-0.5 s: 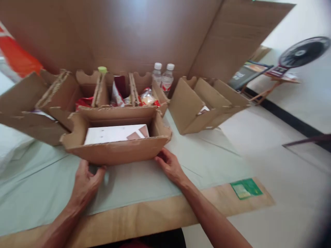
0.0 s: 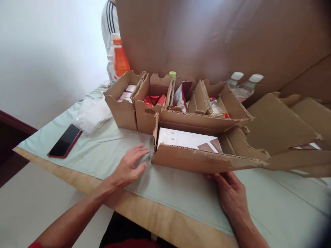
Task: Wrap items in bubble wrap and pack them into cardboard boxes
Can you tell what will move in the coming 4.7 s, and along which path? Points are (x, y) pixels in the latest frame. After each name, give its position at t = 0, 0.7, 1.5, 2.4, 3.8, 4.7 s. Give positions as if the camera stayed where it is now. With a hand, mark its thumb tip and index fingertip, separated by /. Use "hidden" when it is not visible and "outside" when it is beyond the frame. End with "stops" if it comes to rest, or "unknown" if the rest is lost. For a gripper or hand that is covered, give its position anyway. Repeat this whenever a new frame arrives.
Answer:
small bubble wrap sheet: (88, 122) (93, 137) (109, 182) (111, 178) (112, 167) (114, 169)
left hand: (140, 158)/(143, 149) (83, 144)/(82, 149) (105, 218)/(105, 217) (120, 167)/(120, 150) (104, 189)/(108, 182) (107, 181)/(109, 172)
right hand: (211, 171)/(212, 169) (224, 183)/(222, 176) (115, 185)/(110, 173) (116, 224)/(115, 193) (117, 179)/(116, 165) (121, 182)/(118, 179)

